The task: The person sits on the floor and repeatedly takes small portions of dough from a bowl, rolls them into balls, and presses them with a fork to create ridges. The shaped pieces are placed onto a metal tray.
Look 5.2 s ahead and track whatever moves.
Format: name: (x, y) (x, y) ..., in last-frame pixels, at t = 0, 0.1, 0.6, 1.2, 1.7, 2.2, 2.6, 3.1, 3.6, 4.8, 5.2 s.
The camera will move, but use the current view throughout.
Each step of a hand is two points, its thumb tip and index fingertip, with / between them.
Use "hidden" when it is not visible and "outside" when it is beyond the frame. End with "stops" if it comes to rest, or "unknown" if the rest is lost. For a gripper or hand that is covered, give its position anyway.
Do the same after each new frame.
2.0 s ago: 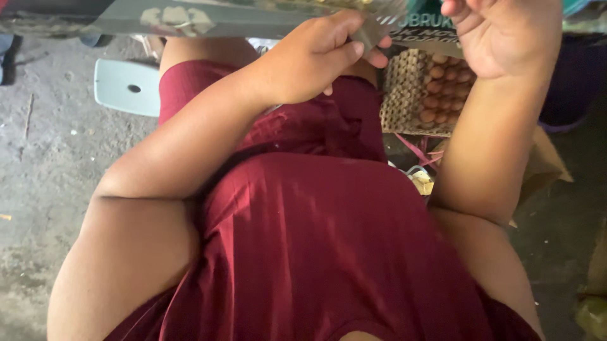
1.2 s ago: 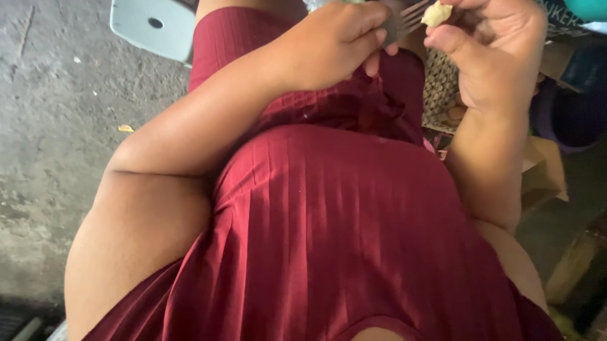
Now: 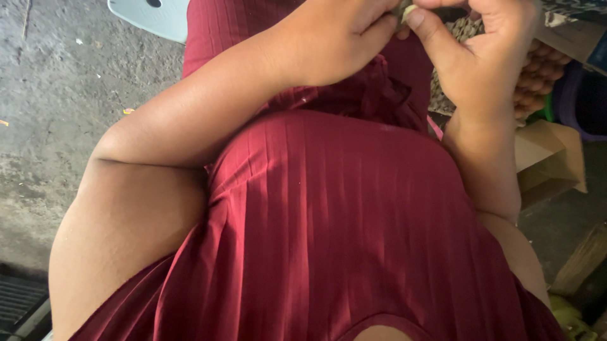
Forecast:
metal fork: (400, 11) (401, 11) (408, 23) (406, 28) (410, 37) (396, 14) (402, 31) (407, 30) (415, 45) (414, 46) (422, 41)
small dough piece: (409, 12) (409, 10) (422, 24) (417, 25) (420, 35) (412, 13) (416, 30) (421, 31) (431, 45) (432, 39) (439, 39)
left hand: (389, 19)/(400, 26) (400, 23)/(397, 26) (410, 28)/(403, 35) (402, 23)/(402, 35) (417, 38)/(401, 53) (419, 19)/(387, 41) (409, 23)/(390, 38) (416, 44)/(385, 49) (423, 46)/(394, 57) (428, 31)/(398, 54) (436, 46)/(402, 59)
right hand: (420, 18)/(425, 12) (420, 19)/(436, 9) (411, 31)/(442, 9) (411, 31)/(421, 18) (428, 36)/(432, 24) (450, 31)/outside (425, 43)/(432, 14) (425, 42)/(436, 38) (449, 44)/(449, 33) (423, 47)/(435, 30) (443, 47)/(448, 24)

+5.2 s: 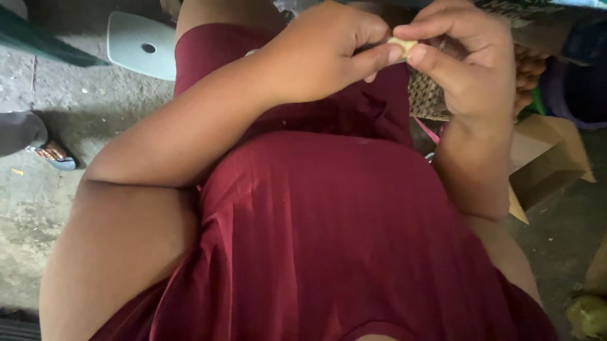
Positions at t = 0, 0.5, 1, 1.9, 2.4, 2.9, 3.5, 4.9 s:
metal fork: (387, 50) (391, 54) (394, 50) (402, 9) (402, 15) (398, 15) (396, 14) (391, 21)
small dough piece: (402, 47) (401, 50) (409, 39) outside outside outside outside outside
left hand: (400, 54)/(371, 68) (402, 43)/(373, 59) (398, 37)/(377, 54) (383, 24)/(378, 32) (373, 39)/(372, 35) (379, 26)/(377, 33) (377, 24)/(375, 26) (375, 27)/(379, 23)
right hand: (407, 54)/(409, 32) (405, 36)/(409, 29) (434, 26)/(420, 15) (405, 21)/(443, 7) (422, 6)/(439, 10) outside outside outside

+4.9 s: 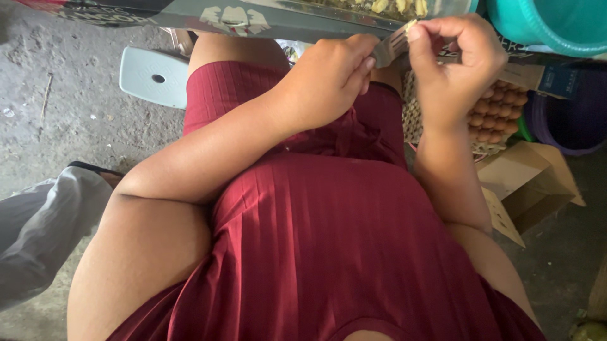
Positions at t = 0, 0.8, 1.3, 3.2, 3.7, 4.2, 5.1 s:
metal fork: (383, 53) (382, 52) (382, 53) (357, 64) (422, 38) (434, 52) (451, 71)
teal plastic bowl with dough: (558, 19) (558, 19) (558, 19) (558, 19) (558, 19) (586, 42) (586, 49)
left hand: (369, 58)/(373, 55) (368, 60)/(370, 56) (368, 62)/(371, 54) (330, 81)/(375, 57) (375, 64)/(443, 44) (523, 36)/outside (510, 43)/outside
right hand: (413, 23)/(425, 27) (409, 20)/(424, 16) (397, 33)/(426, 19) unknown

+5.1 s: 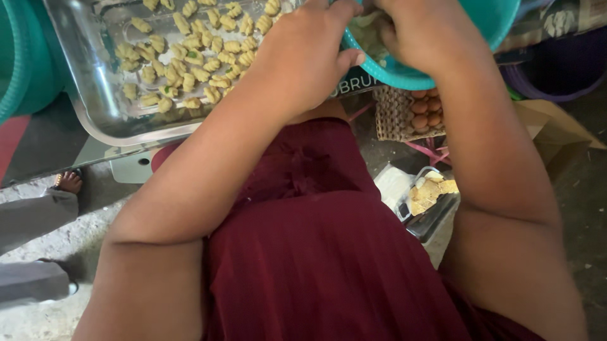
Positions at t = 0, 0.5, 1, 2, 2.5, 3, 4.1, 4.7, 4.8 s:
metal fork: (321, 100) (315, 101) (311, 101) (315, 101) (310, 102) (323, 43) (269, 127) (272, 130) (274, 130)
small dough piece: hidden hidden hidden hidden hidden hidden (309, 120) (317, 112) (318, 111)
teal plastic bowl with dough: (427, 33) (424, 33) (419, 31) (419, 25) (418, 31) (399, 30) stops
left hand: (358, 55)/(354, 8) (355, 55)/(352, 8) (358, 49)/(352, 1) (354, 51)/(347, 6) (354, 50)/(345, 4) (332, 62)/outside (262, 136)/(268, 105) (266, 141)/(275, 110) (270, 141)/(278, 110)
right hand: (387, 25)/(376, 8) (389, 14)/(371, 15) (392, 20)/(405, 5) (395, 18)/(388, 17) unknown

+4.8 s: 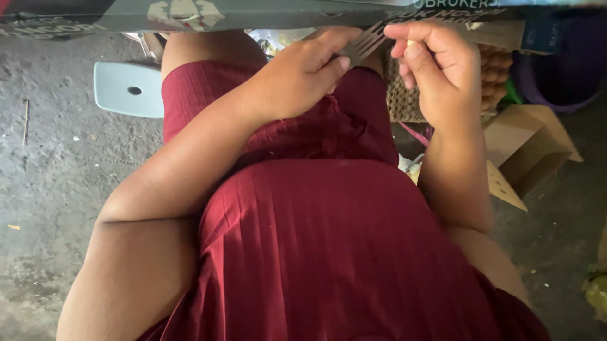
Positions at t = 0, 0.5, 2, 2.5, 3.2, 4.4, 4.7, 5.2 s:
metal fork: (353, 52) (357, 52) (359, 70) (346, 54) (351, 60) (356, 56) (352, 46) (355, 50)
small dough piece: (412, 44) (403, 56) (380, 72) (370, 49) (370, 53) (377, 56) (369, 43) (369, 47)
left hand: (345, 62)/(363, 31) (349, 56)/(369, 32) (369, 77)/(344, 80) (371, 60)/(338, 68) (365, 69)/(349, 68) (364, 66)/(349, 70) (358, 58)/(344, 57) (356, 59)/(341, 57)
right hand: (408, 45)/(393, 39) (397, 58)/(399, 44) (386, 66)/(401, 54) (383, 60)/(386, 28) (383, 49)/(388, 32) (403, 56)/(396, 34) (372, 45)/(388, 26) (376, 43)/(388, 35)

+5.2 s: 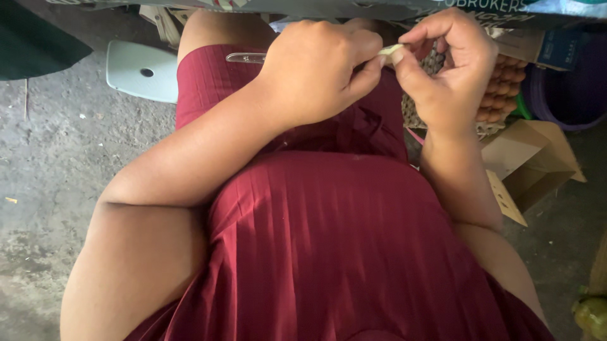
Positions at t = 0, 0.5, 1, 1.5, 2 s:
metal fork: (377, 55) (376, 55) (362, 67) (364, 71) (371, 82)
small dough piece: (391, 52) (395, 55) (385, 65) (383, 69) (393, 69)
left hand: (378, 64)/(362, 61) (383, 63)/(364, 67) (388, 81)/(351, 81) (389, 84)/(368, 83) (377, 64)/(362, 87)
right hand: (397, 49)/(410, 43) (404, 53)/(411, 39) (391, 68)/(399, 55) (390, 76)/(402, 64) (395, 73)/(406, 56)

